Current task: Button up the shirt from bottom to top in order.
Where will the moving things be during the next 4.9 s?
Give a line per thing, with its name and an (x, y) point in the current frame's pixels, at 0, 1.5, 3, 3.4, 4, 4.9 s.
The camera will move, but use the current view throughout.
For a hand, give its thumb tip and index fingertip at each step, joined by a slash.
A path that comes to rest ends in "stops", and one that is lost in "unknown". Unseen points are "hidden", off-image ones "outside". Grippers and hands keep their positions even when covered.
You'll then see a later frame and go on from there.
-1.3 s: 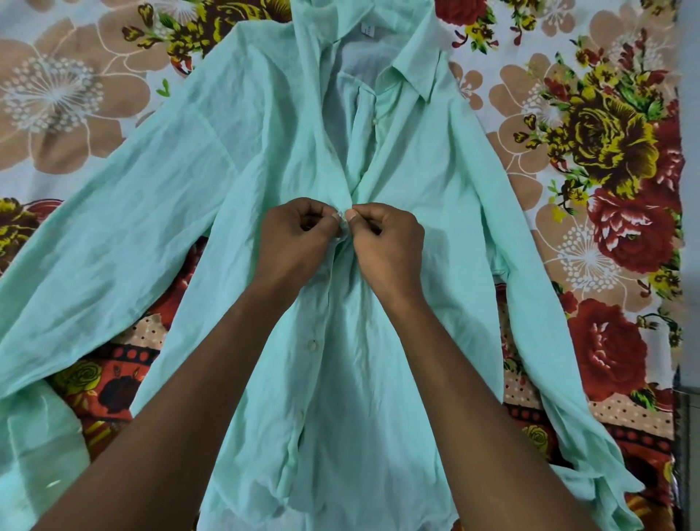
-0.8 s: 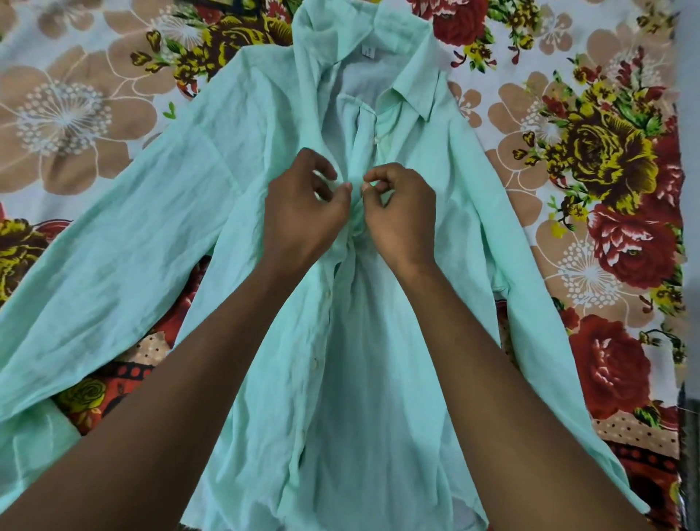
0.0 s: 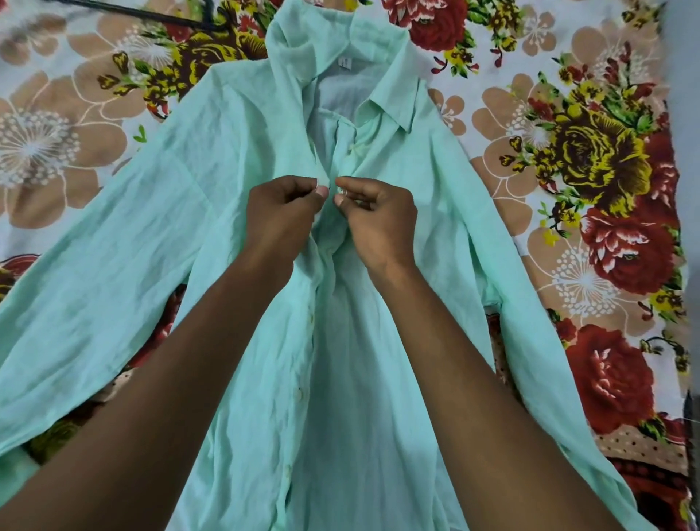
mint green button-up shirt: (328, 301) (324, 288) (317, 277) stops
left hand: (323, 188)/(322, 190) (325, 199)/(325, 201) (283, 148)/(287, 135) (301, 142)/(295, 113) (298, 152)/(281, 149) (292, 119)/(290, 121)
right hand: (339, 200)/(342, 182) (338, 187)/(345, 180) (366, 156)/(350, 146) (354, 148)/(349, 142) (351, 155)/(346, 150) (355, 143)/(352, 137)

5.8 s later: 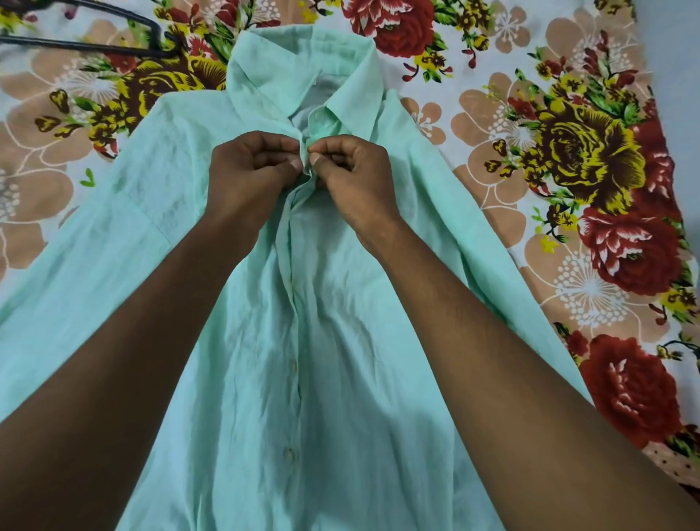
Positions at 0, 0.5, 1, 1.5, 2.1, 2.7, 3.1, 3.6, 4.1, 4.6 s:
mint green button-up shirt: (304, 317) (305, 318) (301, 317) (302, 319) (284, 376) outside outside outside outside outside
left hand: (293, 172)/(294, 156) (305, 171)/(289, 155) (298, 176)/(280, 155) (303, 173)/(289, 159) outside outside outside outside outside outside
right hand: (317, 162)/(311, 157) (318, 165)/(308, 159) (311, 167)/(309, 164) (319, 163)/(332, 154) (74, 415)/(63, 404) outside outside outside outside outside

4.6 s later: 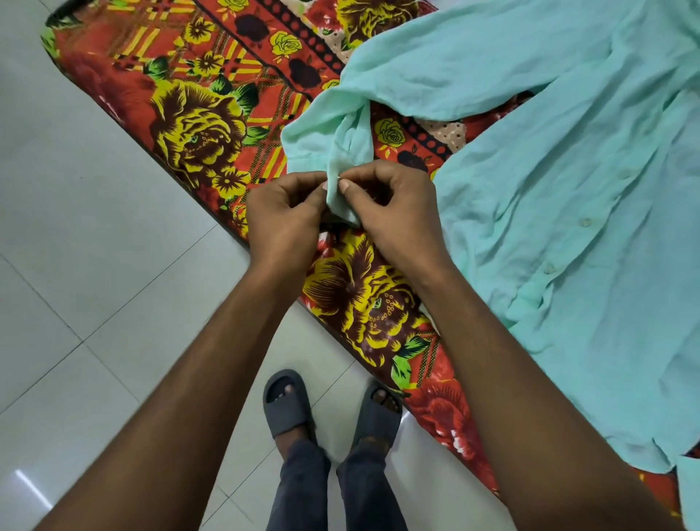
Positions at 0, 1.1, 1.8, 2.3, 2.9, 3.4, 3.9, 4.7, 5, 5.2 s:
mint green button-up shirt: (610, 170) (608, 175) (696, 188) (668, 238) (668, 272) (671, 244) (642, 232) (616, 213) (600, 198) (588, 177)
left hand: (328, 188)/(332, 183) (335, 188)/(327, 184) (629, 274)/(655, 220) outside outside outside outside outside outside outside
right hand: (347, 183)/(344, 179) (348, 179)/(347, 186) (653, 276)/(674, 242) outside outside outside outside outside outside outside

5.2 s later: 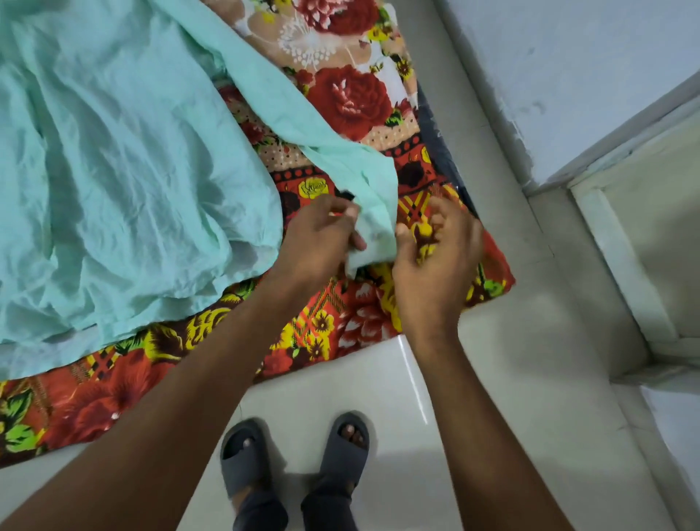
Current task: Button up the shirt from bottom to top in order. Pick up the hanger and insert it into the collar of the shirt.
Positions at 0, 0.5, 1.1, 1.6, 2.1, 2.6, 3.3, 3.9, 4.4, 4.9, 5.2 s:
mint green button-up shirt: (82, 131) (159, 160) (159, 160) (159, 160) (159, 160) (159, 160) (113, 146) (90, 130) (101, 142) (84, 122) (68, 113)
left hand: (349, 213)/(358, 218) (49, 37)/(40, 25) outside outside outside outside outside outside outside outside outside
right hand: (405, 225)/(431, 201) (125, 75)/(124, 38) outside outside outside outside outside outside outside outside outside

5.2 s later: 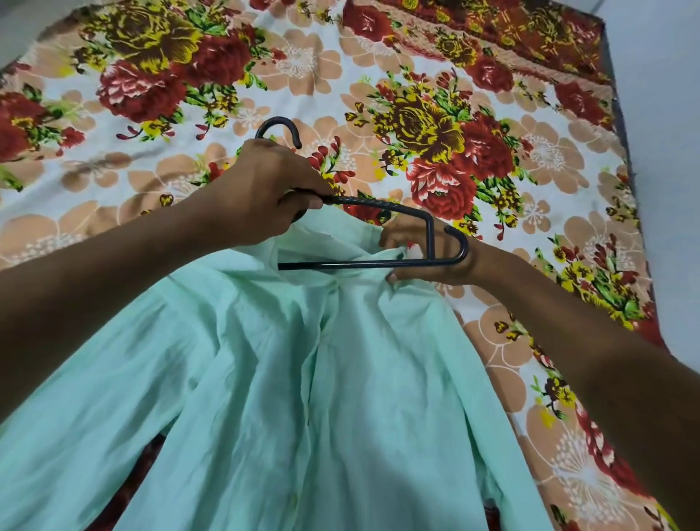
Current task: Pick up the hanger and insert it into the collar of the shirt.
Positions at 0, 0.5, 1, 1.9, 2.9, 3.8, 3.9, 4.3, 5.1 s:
mint green button-up shirt: (306, 400) (319, 396) (328, 403) (326, 418) (332, 406) (332, 406) (332, 406) (330, 444) hidden
black plastic hanger: (293, 219) (308, 213) (336, 247) (331, 272) (344, 242) (345, 248) (343, 249) (368, 242) hidden
left hand: (321, 195)/(329, 194) (325, 198)/(334, 201) (341, 239)/(338, 251) (270, 271)/(260, 239) (288, 295)/(282, 246) (287, 293)/(279, 242) (285, 292)/(277, 243) (277, 289)/(242, 221) unknown
right hand: (382, 277)/(387, 256) (438, 272)/(449, 261) (457, 252)/(458, 241) (343, 233)/(345, 218) (370, 178)/(384, 172) (350, 213)/(373, 180) (344, 217)/(360, 190) (389, 176)/(383, 181) unknown

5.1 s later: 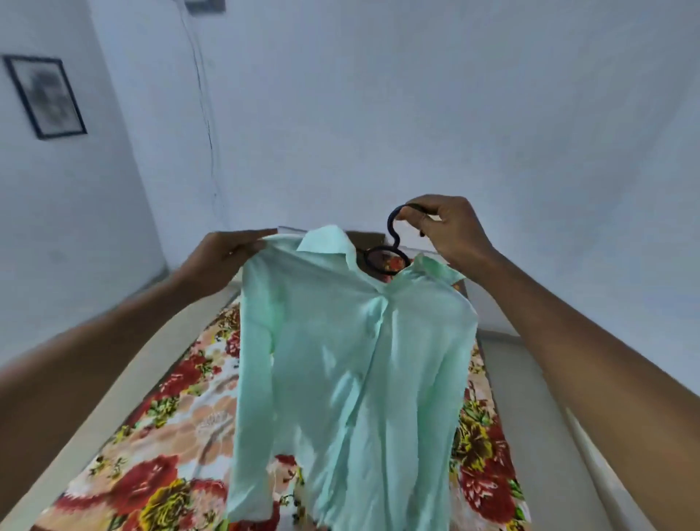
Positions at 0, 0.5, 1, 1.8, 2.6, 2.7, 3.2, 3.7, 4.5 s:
mint green button-up shirt: (355, 389) (157, 437) (135, 490) outside outside outside outside outside outside
black plastic hanger: (384, 264) (284, 202) (252, 238) (223, 170) (345, 136) (351, 131) (407, 122) (410, 122) (330, 139)
left hand: (260, 252)/(278, 235) (187, 197)/(165, 208) (130, 213)/(132, 234) (86, 183)/(106, 193) (158, 142)/(160, 148) (152, 132)/(160, 133) (155, 159)/(157, 147) (156, 155)/(165, 151) (191, 139)/(151, 174)
right hand: (403, 215)/(400, 220) (328, 90)/(326, 104) (381, 266)/(387, 293) (472, 258)/(399, 164) (445, 181)/(449, 153) (451, 176)/(452, 142) (495, 171)/(498, 137) (508, 166)/(515, 133) (547, 162)/(518, 182)

